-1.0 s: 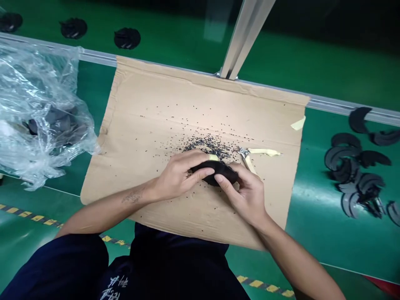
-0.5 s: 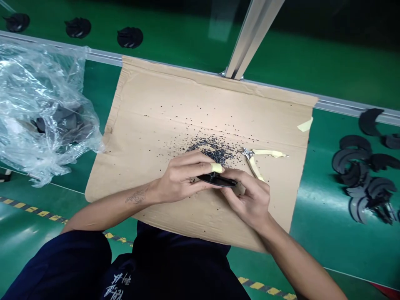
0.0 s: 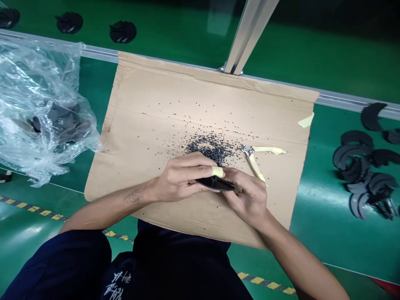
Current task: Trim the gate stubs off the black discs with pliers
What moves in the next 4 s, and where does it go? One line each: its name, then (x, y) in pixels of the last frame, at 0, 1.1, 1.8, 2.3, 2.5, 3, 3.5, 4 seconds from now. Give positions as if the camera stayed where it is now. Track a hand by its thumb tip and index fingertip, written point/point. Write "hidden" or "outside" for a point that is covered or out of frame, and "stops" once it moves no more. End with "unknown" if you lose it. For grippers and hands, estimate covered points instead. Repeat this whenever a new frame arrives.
yellow-handled cutting pliers: (256, 155) (256, 155) (256, 155) (243, 171) (239, 174) (237, 177) (242, 176) (246, 171)
black plastic disc: (216, 182) (207, 197) (206, 168) (202, 163) (203, 165) (202, 170) (210, 169) (213, 171)
left hand: (218, 186)/(225, 173) (218, 192)/(215, 189) (214, 176)/(217, 164) (213, 171)/(214, 159) (214, 174)/(216, 161) (214, 179)/(217, 166) (216, 176)/(216, 160) (207, 167)/(218, 162)
right hand: (219, 179)/(218, 185) (217, 191)/(214, 187) (242, 172)/(252, 142) (238, 178)/(237, 156) (229, 182)/(232, 158) (230, 179)/(229, 164) (225, 175)/(228, 162) (241, 171)/(236, 157)

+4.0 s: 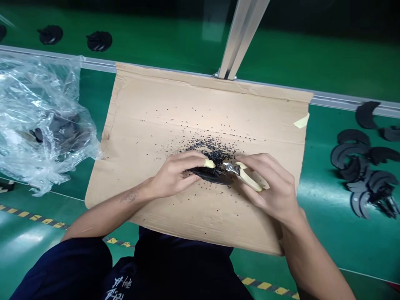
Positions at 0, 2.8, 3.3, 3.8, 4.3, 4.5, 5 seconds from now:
yellow-handled cutting pliers: (242, 174) (252, 156) stops
black plastic disc: (211, 174) (135, 44) stops
black plastic disc: hidden hidden (69, 133) (21, 142) (219, 178) (223, 181) (221, 182)
black crescent-shaped plastic piece: hidden hidden hidden (297, 170) (232, 178) (233, 182) (232, 182)
left hand: (204, 171)/(214, 165) outside/(9, 165) (58, 139)/(67, 129) (28, 150)/(8, 124) (216, 172)/(229, 161) (216, 175)/(235, 168) (219, 178)/(232, 162)

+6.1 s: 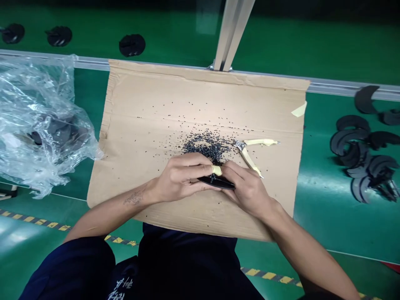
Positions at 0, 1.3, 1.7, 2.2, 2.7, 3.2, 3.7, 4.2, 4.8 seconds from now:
yellow-handled cutting pliers: (249, 150) (249, 150) (249, 150) (251, 154) (241, 169) (239, 171) (237, 163) (236, 180) (240, 167)
black plastic disc: (216, 181) (206, 174) (210, 172) (202, 160) (204, 164) (204, 166) (203, 161) (210, 168) (212, 169)
left hand: (217, 183)/(220, 175) (219, 179)/(218, 168) (216, 178)/(221, 165) (213, 163)/(215, 152) (213, 169)/(216, 157) (215, 171)/(217, 160) (212, 161)/(216, 150) (208, 166)/(218, 161) (208, 165)/(216, 159)
right hand: (214, 178)/(215, 177) (223, 174)/(220, 166) (226, 172)/(224, 166) (247, 158)/(242, 142) (230, 173)/(230, 155) (230, 173)/(228, 160) (227, 166)/(229, 150) (226, 177)/(228, 168) (235, 165)/(229, 153)

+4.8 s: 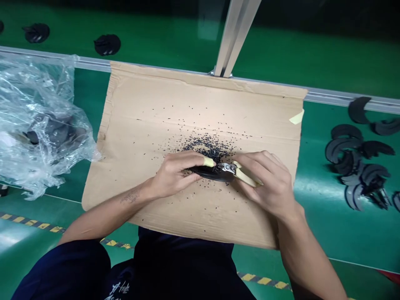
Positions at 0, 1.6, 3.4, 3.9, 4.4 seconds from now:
yellow-handled cutting pliers: (239, 172) (260, 146) hidden hidden (260, 154)
black plastic disc: (210, 172) (193, 109) (139, 34) stops
left hand: (207, 170)/(215, 163) (181, 90)/(191, 110) outside (3, 133)/(17, 146) (61, 135)/(71, 131)
right hand: (233, 170)/(228, 158) (250, 149)/(254, 139) unknown

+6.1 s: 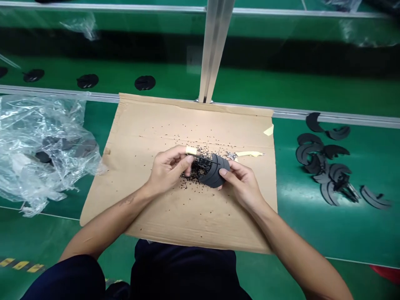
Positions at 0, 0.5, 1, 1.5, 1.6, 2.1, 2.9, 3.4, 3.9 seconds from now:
black plastic disc: (200, 167) (203, 172) (206, 174) (209, 174) (211, 176) (209, 182) (210, 187) (199, 195) (197, 201)
left hand: (193, 158)/(198, 155) (204, 170)/(210, 157) (204, 170)/(213, 158) (209, 174)/(211, 164) (208, 176)/(211, 171) (211, 186)/(216, 172) (215, 192)/(214, 182) (209, 191)/(208, 187) (208, 195)/(208, 194)
right hand: (216, 168)/(216, 171) (215, 169)/(216, 174) (212, 170)/(214, 177) (211, 174)/(214, 175) (210, 175)/(212, 174) (210, 183)/(208, 183) (205, 186)/(211, 190) (209, 191)/(207, 185) (208, 194)/(207, 195)

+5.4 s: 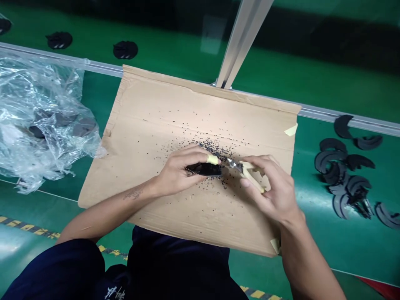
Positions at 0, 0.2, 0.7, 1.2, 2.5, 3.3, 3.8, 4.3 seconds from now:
yellow-handled cutting pliers: (247, 172) (243, 180) (243, 182) (248, 185) (241, 183) (252, 164) (248, 171) (248, 171)
black plastic disc: (204, 169) (207, 172) (209, 176) (215, 177) (217, 181) (177, 53) (176, 60) (176, 68)
left hand: (214, 171)/(218, 162) (215, 174)/(223, 166) (217, 178)/(226, 170) (216, 179)/(217, 172) (214, 177)/(223, 173) (181, 57)/(178, 56) unknown
right hand: (241, 177)/(240, 158) (233, 185)/(235, 163) (234, 181)/(234, 167) (231, 182)/(236, 170) (235, 177)/(233, 167) (244, 165)/(248, 157) (348, 203)/(332, 194) (363, 235)/(352, 224)

